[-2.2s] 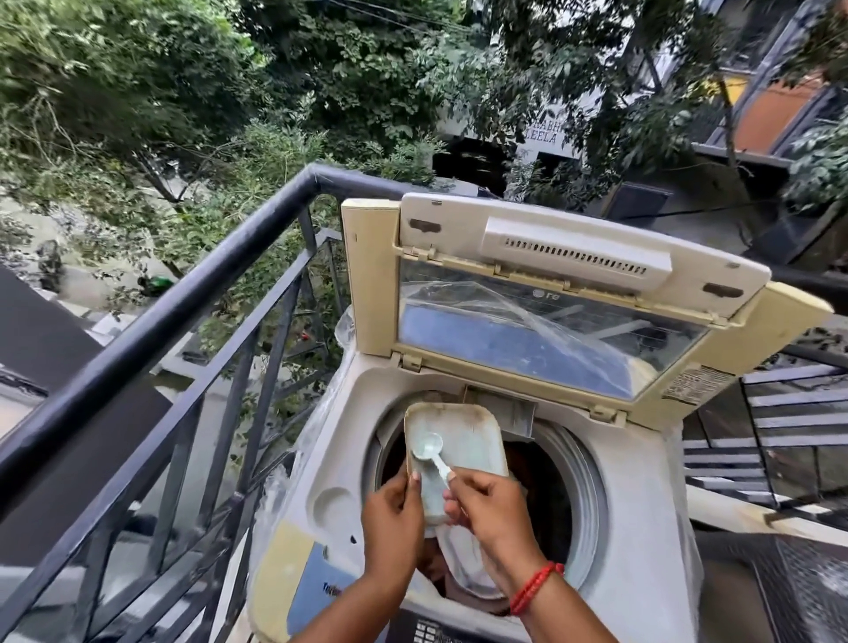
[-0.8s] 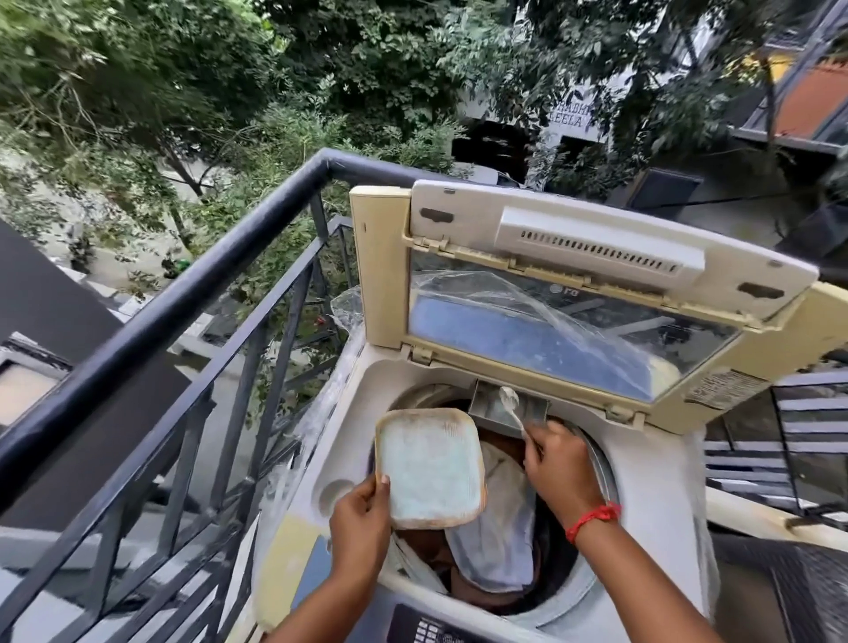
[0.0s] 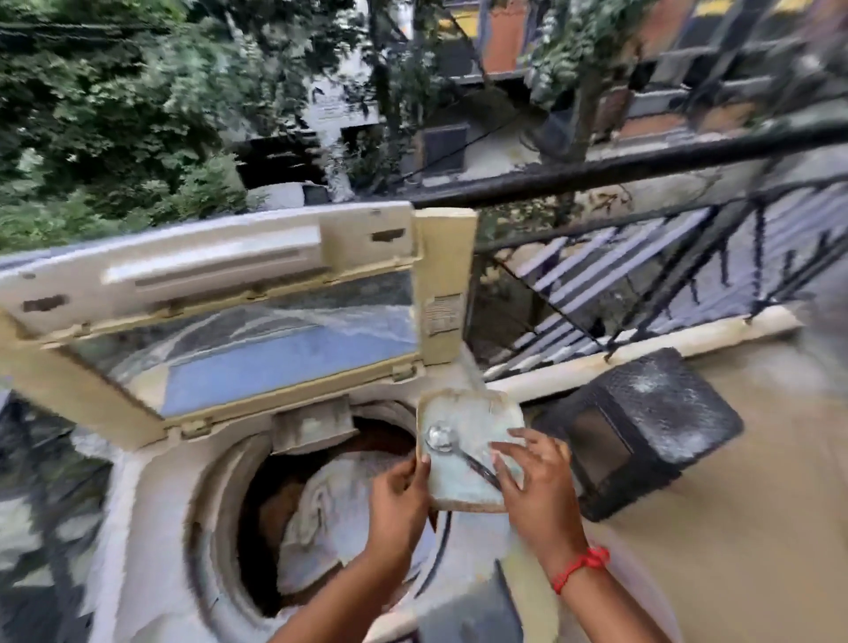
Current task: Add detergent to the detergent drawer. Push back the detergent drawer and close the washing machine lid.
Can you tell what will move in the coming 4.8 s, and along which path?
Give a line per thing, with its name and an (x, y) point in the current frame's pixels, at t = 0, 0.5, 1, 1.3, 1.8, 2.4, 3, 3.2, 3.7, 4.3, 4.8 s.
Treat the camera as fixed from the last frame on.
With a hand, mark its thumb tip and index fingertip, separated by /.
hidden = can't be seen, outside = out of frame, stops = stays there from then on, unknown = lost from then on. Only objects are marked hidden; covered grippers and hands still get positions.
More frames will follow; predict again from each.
square detergent container: (470, 448) (630, 434) (648, 430) (659, 418) stops
small spoon: (460, 453) (662, 416) stops
grey detergent drawer: (313, 427) (313, 427) (313, 427) (313, 427) (313, 427) (313, 427) (314, 425) (313, 425) (312, 412) stops
left hand: (427, 456)/(444, 476) (601, 416)/(611, 432) (628, 421)/(617, 419) (633, 400)/(635, 401) (645, 414)/(637, 390) (556, 396)/(552, 361) (324, 518)/(317, 466) (298, 508)/(296, 459) (300, 482)/(299, 429) (311, 459)/(309, 431) (178, 237)/(143, 187)
right hand: (497, 457)/(491, 447) (683, 468)/(686, 461) (684, 456)/(686, 454) (681, 443)/(689, 438) (689, 432)/(703, 433) (564, 388)/(569, 352) (332, 482)/(330, 449) (329, 483)/(325, 451) (338, 455)/(330, 417) (269, 417)/(302, 430) (230, 228)/(257, 214)

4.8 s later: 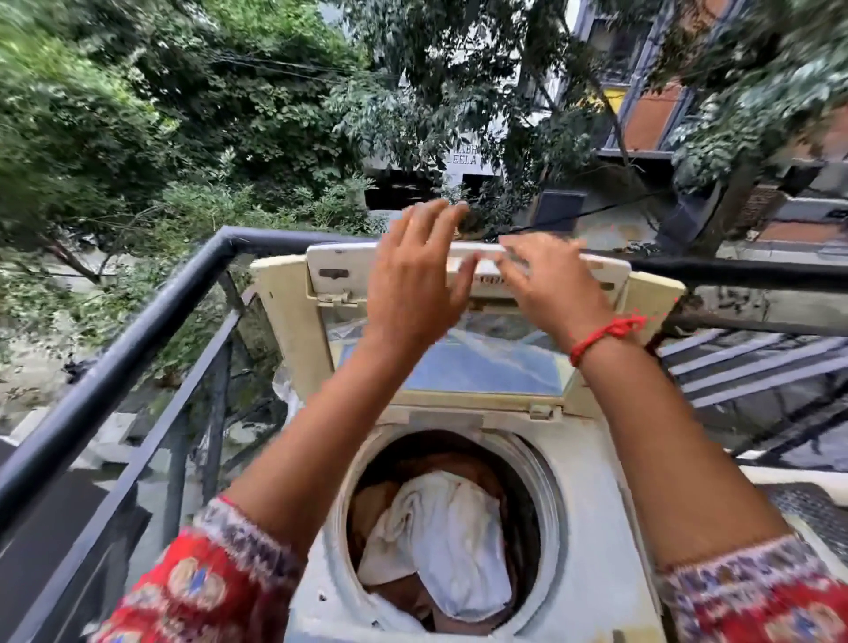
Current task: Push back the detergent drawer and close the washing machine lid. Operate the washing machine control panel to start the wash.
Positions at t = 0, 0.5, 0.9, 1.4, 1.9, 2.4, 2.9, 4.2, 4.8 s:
folding washing machine lid with window: (461, 334) (466, 356) (465, 380) (461, 467) (453, 512) (450, 517) (448, 511) stops
left hand: (474, 252)/(456, 210) (477, 305)/(415, 313) (472, 407)/(417, 396) (450, 540)/(417, 510) outside/(415, 617) (428, 628)/(409, 620) (417, 624)/(408, 600) outside/(413, 630) outside/(415, 642)
right hand: (498, 252)/(502, 245) (510, 308)/(514, 296) (514, 411)/(517, 386) (510, 555)/(497, 515) outside/(467, 601) outside/(481, 624) (476, 639)/(478, 611) outside outside

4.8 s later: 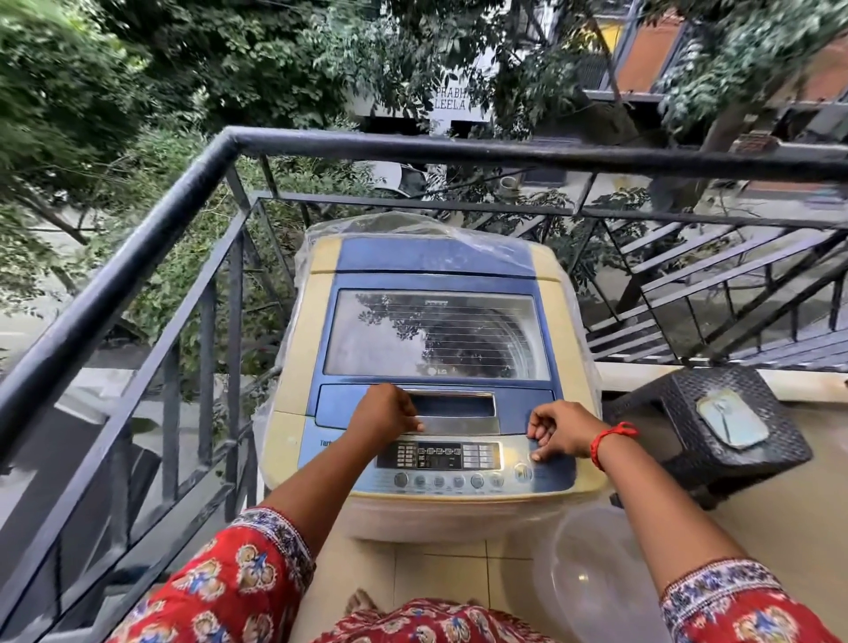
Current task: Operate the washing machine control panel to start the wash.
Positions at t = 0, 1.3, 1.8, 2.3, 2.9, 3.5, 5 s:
left hand: (426, 431)/(412, 423) (425, 428)/(413, 421) (424, 429)/(411, 421) (424, 429)/(413, 422) (423, 427)/(409, 420) (433, 432)/(432, 426) (431, 416)/(432, 420)
right hand: (538, 464)/(535, 444) (535, 462)/(534, 441) (519, 475)/(534, 444) (520, 476)/(534, 444) (520, 477)/(532, 442) (466, 414)/(449, 426) (468, 402)/(447, 418)

